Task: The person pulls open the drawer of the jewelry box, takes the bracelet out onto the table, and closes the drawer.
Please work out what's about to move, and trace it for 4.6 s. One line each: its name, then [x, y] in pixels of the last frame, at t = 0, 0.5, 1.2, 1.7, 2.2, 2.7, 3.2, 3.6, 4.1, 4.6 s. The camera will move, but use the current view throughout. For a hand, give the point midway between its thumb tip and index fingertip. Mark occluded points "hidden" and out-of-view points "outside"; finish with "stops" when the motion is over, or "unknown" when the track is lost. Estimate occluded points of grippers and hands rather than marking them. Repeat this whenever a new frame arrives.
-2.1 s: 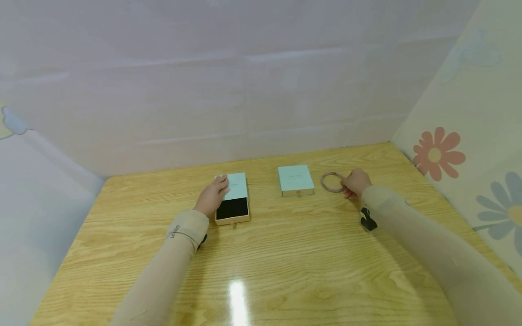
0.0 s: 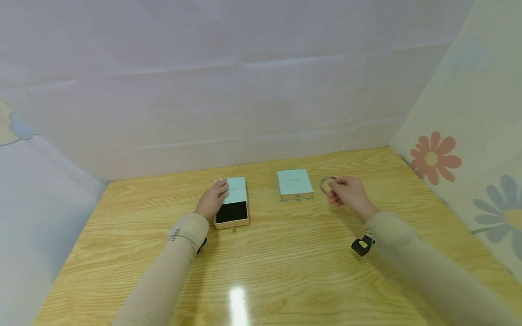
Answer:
right hand: [335, 185] [328, 190] [317, 194] [307, 198] [299, 200] [294, 201] [285, 205] [281, 208] [271, 213] [267, 216]

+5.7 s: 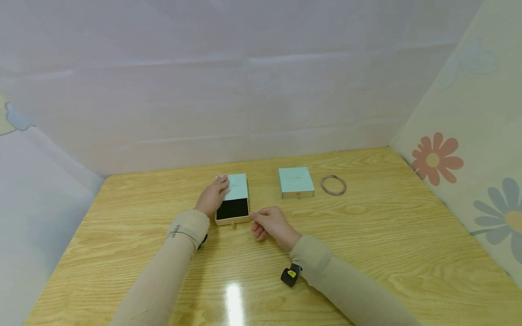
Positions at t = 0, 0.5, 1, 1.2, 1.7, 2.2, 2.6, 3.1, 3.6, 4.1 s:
right hand: [253, 220] [249, 224] [244, 227] [242, 227] [235, 227] [233, 229] [232, 229] [232, 228] [232, 225] [232, 223]

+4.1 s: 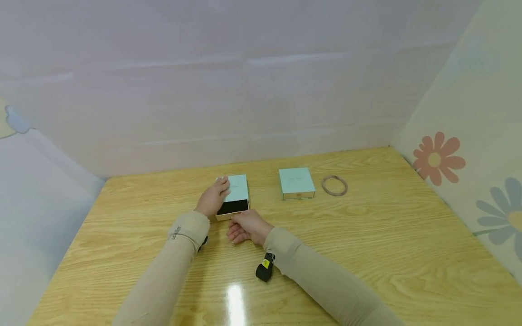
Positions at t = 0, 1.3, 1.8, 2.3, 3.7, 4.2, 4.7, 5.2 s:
mint jewelry box drawer: [232, 208] [232, 207] [233, 205] [234, 204] [235, 202] [235, 201] [236, 202] [252, 204]
right hand: [233, 224] [232, 221] [233, 220] [233, 218] [232, 213] [232, 210] [231, 211] [239, 210]

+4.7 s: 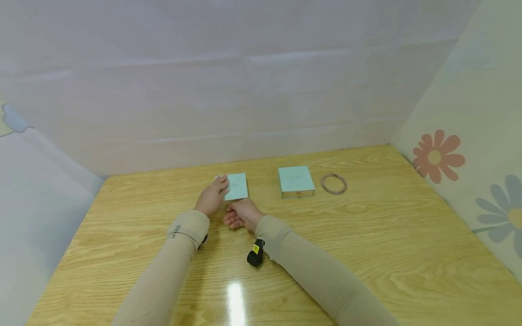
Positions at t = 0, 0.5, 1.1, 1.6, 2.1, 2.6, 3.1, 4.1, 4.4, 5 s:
mint jewelry box drawer: [234, 200] [249, 202] stops
right hand: [231, 210] [238, 209] [263, 206] [277, 204] [287, 200] [291, 199] [295, 199] stops

